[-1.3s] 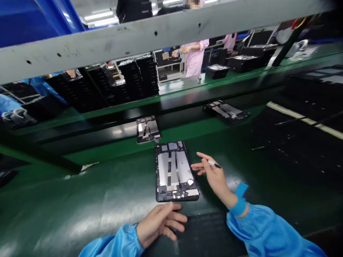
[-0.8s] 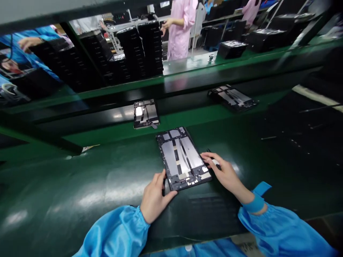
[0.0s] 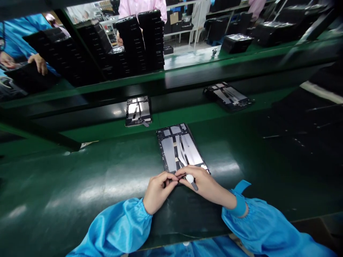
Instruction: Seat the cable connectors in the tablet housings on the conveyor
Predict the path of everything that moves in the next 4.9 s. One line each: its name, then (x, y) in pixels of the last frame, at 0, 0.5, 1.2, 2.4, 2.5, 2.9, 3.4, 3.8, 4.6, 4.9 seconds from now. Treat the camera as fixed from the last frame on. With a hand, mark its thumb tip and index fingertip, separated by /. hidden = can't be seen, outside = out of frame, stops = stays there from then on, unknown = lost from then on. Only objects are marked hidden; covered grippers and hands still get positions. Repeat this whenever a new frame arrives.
black tweezers with white band: (191, 180) (191, 180) (188, 181) (201, 183) (201, 183) (209, 179) (202, 189) (208, 187) (193, 195) (204, 172)
left hand: (176, 181)/(177, 181) (176, 184)/(176, 184) (173, 188)/(175, 185) (169, 191)/(177, 182) (169, 191)/(177, 183) (169, 191)/(177, 183) (168, 191)/(176, 186) (172, 210)/(178, 204) (176, 218)/(186, 215) (175, 212)/(183, 206)
right hand: (181, 179)/(175, 177) (181, 180)/(177, 177) (183, 180)/(174, 175) (192, 183)/(184, 180) (192, 182)/(185, 181) (200, 178)/(195, 180) (192, 188)/(183, 187) (192, 188)/(189, 186) (184, 201)/(187, 203) (192, 176)/(196, 179)

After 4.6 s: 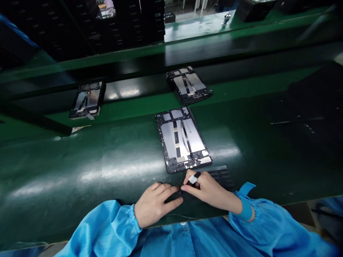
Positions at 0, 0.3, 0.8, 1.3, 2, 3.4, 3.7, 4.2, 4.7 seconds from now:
black tweezers with white band: (192, 181) (205, 159) (185, 145) (183, 146) (183, 146) (198, 150) stops
left hand: (173, 201)/(183, 198) (173, 196)/(181, 191) (167, 179)/(174, 172) (168, 178)/(173, 174) (167, 179)/(173, 173) (167, 177)/(175, 170) (167, 177)/(175, 171) (167, 176)/(177, 169) (172, 175)/(181, 167)
right hand: (182, 186)/(185, 188) (192, 163)/(196, 165) (174, 154)/(181, 153) (172, 157)/(179, 157) (172, 157)/(177, 157) (187, 154)/(191, 157) stops

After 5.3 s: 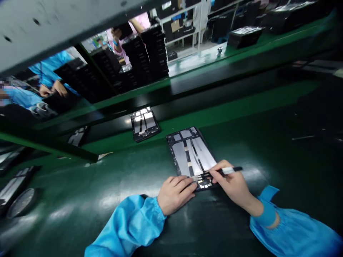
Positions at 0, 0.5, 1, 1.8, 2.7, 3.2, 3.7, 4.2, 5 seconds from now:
open tablet housing: (192, 157) (178, 110) (170, 113) stops
open tablet housing: (145, 124) (145, 124) (157, 136) (181, 162) (189, 164) (188, 160) stops
black tweezers with white band: (224, 171) (211, 161) (208, 159) (229, 156) (203, 191) (199, 187) (199, 189) (197, 190) (218, 187)
left hand: (194, 192)/(196, 182) (168, 123)/(166, 120) unknown
right hand: (209, 169)/(211, 173) (202, 160)/(199, 161) (198, 157)/(195, 158) (220, 154)/(212, 152) (198, 187)/(189, 184) (191, 189)/(185, 183) (192, 191)/(186, 186) (195, 191)/(185, 183) (206, 184)/(194, 177)

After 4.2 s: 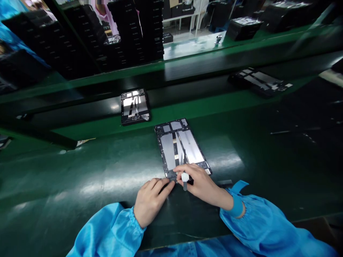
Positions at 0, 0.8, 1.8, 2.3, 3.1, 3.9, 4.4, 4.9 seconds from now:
black tweezers with white band: (185, 178) (206, 175) (207, 178) (199, 188) (197, 199) (181, 158) stops
left hand: (168, 190)/(174, 181) (167, 191)/(175, 181) (165, 190)/(174, 183) (166, 191)/(174, 184) (177, 219)/(188, 217) (166, 189)/(171, 184) stops
right hand: (182, 179)/(173, 172) (195, 173)/(183, 167) (196, 178)/(190, 177) (189, 188)/(183, 186) (186, 205)/(190, 207) (173, 166)/(176, 168) (170, 169)/(174, 170) (171, 169)/(174, 170)

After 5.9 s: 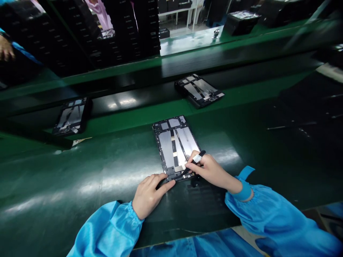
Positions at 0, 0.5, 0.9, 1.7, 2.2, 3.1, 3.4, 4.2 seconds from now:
open tablet housing: (176, 147) (176, 147) (176, 147) (172, 151) (119, 108) (64, 120) stops
open tablet housing: (199, 90) (199, 90) (199, 90) (199, 90) (199, 90) (199, 90) (199, 90) (155, 112)
black tweezers with white band: (196, 160) (195, 159) (194, 159) (200, 148) (202, 136) (192, 165) (201, 117) (188, 111)
left hand: (164, 185)/(174, 181) (165, 186)/(175, 179) (165, 186)/(175, 178) (176, 185)/(178, 176) (132, 122)/(130, 116) (144, 136)/(152, 129) (156, 129)/(159, 120) (153, 122)/(147, 117)
right hand: (185, 163)/(188, 167) (184, 164)/(188, 167) (185, 164)/(188, 167) (194, 147)/(192, 150) (193, 134)/(187, 129) (187, 176)/(176, 173) (198, 116)/(197, 112) (183, 109)/(185, 106)

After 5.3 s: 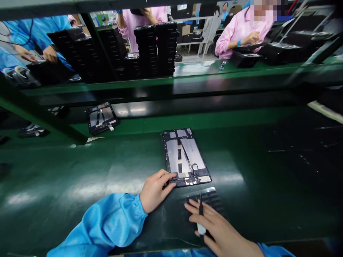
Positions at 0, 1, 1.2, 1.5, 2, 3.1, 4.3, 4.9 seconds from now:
black tweezers with white band: (201, 218) (189, 181) (187, 182) (186, 184) (188, 181) (210, 184) (197, 187) (193, 190)
left hand: (174, 184)/(177, 176) (175, 185)/(177, 185) (175, 187)/(176, 186) (171, 189)/(177, 183) (169, 191)/(178, 184) (169, 190)/(177, 184) (175, 217)/(183, 212) (177, 219)/(184, 214)
right hand: (206, 231)/(188, 222) (181, 182)/(179, 179) (183, 183)/(178, 180) (184, 184)/(177, 180) (183, 181)/(177, 177) (200, 182)/(195, 182) (187, 192)/(189, 194) (184, 194)/(187, 195)

